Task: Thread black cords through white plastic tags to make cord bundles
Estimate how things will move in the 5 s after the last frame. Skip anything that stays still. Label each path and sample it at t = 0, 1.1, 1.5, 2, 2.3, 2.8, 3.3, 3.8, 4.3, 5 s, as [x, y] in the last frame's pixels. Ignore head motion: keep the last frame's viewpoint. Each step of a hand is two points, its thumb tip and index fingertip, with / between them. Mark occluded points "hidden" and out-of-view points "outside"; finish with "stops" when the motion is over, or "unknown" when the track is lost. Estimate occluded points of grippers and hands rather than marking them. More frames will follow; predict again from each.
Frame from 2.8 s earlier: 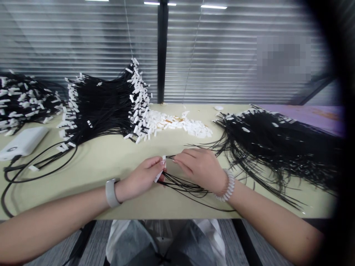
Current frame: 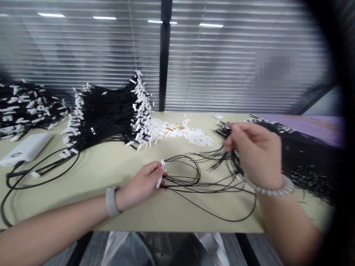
black cord bundle with white tags: [183, 181] [181, 188] [181, 189] [182, 189] [182, 189] [181, 190] [181, 189] [182, 191] [182, 192] [181, 194]
left hand: [165, 165]/[165, 176] [170, 173]/[169, 182] [170, 174]/[170, 182] stops

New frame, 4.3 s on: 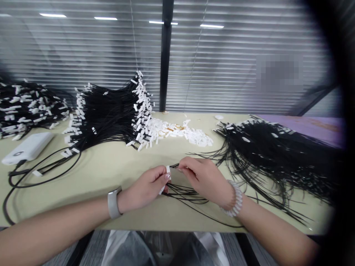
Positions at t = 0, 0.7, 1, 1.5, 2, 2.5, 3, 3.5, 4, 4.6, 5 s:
black cord bundle with white tags: [182, 191] [181, 194] [180, 195] [171, 177] [173, 170] [174, 175] [174, 175] [175, 172] [171, 170] [179, 177] [179, 189]
left hand: [170, 174]/[170, 183] [170, 175]/[169, 184] [170, 176]/[168, 185] [163, 162]/[161, 171] [163, 164]/[161, 171] [162, 164]/[161, 171] [160, 162]/[159, 167] [159, 165]/[158, 169] [158, 155]/[158, 162] [159, 156]/[160, 163] [161, 160]/[161, 170]
right hand: [185, 168]/[181, 170] [184, 170]/[179, 172] [183, 171]/[178, 173] [178, 177]/[173, 175] [172, 186]/[174, 191] [177, 194]/[176, 198] [168, 187]/[179, 206] [165, 189]/[171, 205] [174, 184]/[176, 191] [272, 125]/[258, 116] [183, 164]/[177, 161]

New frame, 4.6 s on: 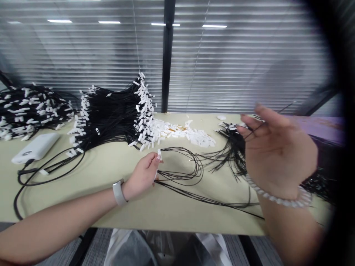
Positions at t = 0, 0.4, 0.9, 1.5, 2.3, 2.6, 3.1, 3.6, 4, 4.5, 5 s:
black cord bundle with white tags: [180, 177] [181, 189] [180, 191] [180, 194] [180, 194] [180, 194] [180, 194] [180, 194] [180, 195] stops
left hand: [160, 156]/[162, 163] [162, 160]/[163, 171] [164, 163]/[164, 173] [166, 164]/[164, 175] [165, 164]/[165, 175] [165, 163]/[165, 174] [166, 163]/[165, 174] [166, 164]/[166, 174] [165, 164]/[166, 174] [168, 166]/[168, 176] [168, 167]/[170, 177]
right hand: [274, 125]/[260, 116] [184, 164]/[178, 162] [182, 170]/[175, 166] [178, 172]/[175, 169] [178, 173]/[172, 169] [178, 173]/[171, 169] [178, 173]/[172, 167] [177, 173]/[172, 167] [177, 173]/[171, 168] [177, 174]/[171, 169] [176, 174]/[173, 171]

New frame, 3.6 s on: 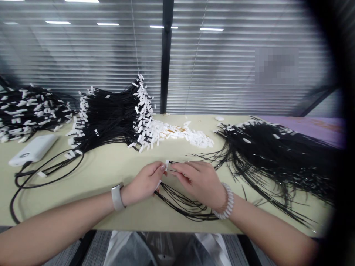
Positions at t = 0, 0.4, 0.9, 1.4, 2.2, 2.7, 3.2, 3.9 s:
black cord bundle with white tags: [180, 195] [180, 195] [181, 197] [181, 198] [181, 197] [177, 172] [176, 173] [176, 176]
left hand: [165, 165]/[165, 175] [165, 165]/[166, 175] [167, 167]/[168, 177] [168, 168]/[170, 178] [168, 167]/[169, 177] [156, 155]/[160, 162] [156, 155]/[160, 163] [158, 158]/[160, 164]
right hand: [177, 173]/[172, 168] [176, 174]/[170, 168] [176, 174]/[170, 170] [176, 174]/[173, 172] [175, 174]/[170, 167] [194, 158]/[194, 161] [188, 181]/[203, 188] [184, 185]/[203, 187]

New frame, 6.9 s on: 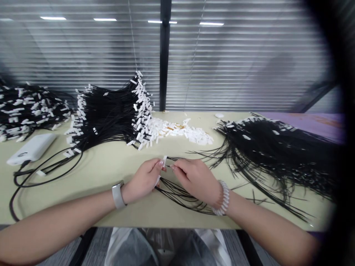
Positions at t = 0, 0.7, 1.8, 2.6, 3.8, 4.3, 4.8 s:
black cord bundle with white tags: [179, 188] [178, 190] [179, 190] [172, 168] stops
left hand: [164, 161]/[165, 172] [165, 162]/[166, 172] [165, 163]/[167, 172] [154, 151]/[158, 158] [159, 157]/[161, 164] stops
right hand: [176, 167]/[178, 173] [176, 168]/[178, 174] [174, 167]/[173, 170] [180, 176]/[190, 189] [166, 186]/[172, 199] [166, 184]/[172, 198] [165, 183]/[173, 195]

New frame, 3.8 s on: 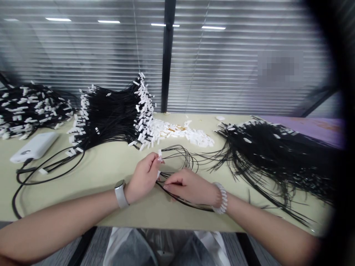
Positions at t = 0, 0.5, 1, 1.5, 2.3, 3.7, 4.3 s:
black cord bundle with white tags: [174, 170] [174, 169] [174, 169] [173, 168] [180, 180] [178, 187] [178, 187]
left hand: [161, 158]/[162, 165] [161, 158]/[163, 164] [160, 158]/[163, 164] [158, 154]/[161, 160] [159, 155]/[161, 164] [163, 159]/[165, 170] [163, 160]/[165, 172]
right hand: [167, 187]/[173, 200] [166, 185]/[173, 199] [166, 184]/[173, 196] [174, 183]/[173, 187] [204, 146]/[200, 133] [180, 169]/[178, 172] [178, 171]/[178, 174]

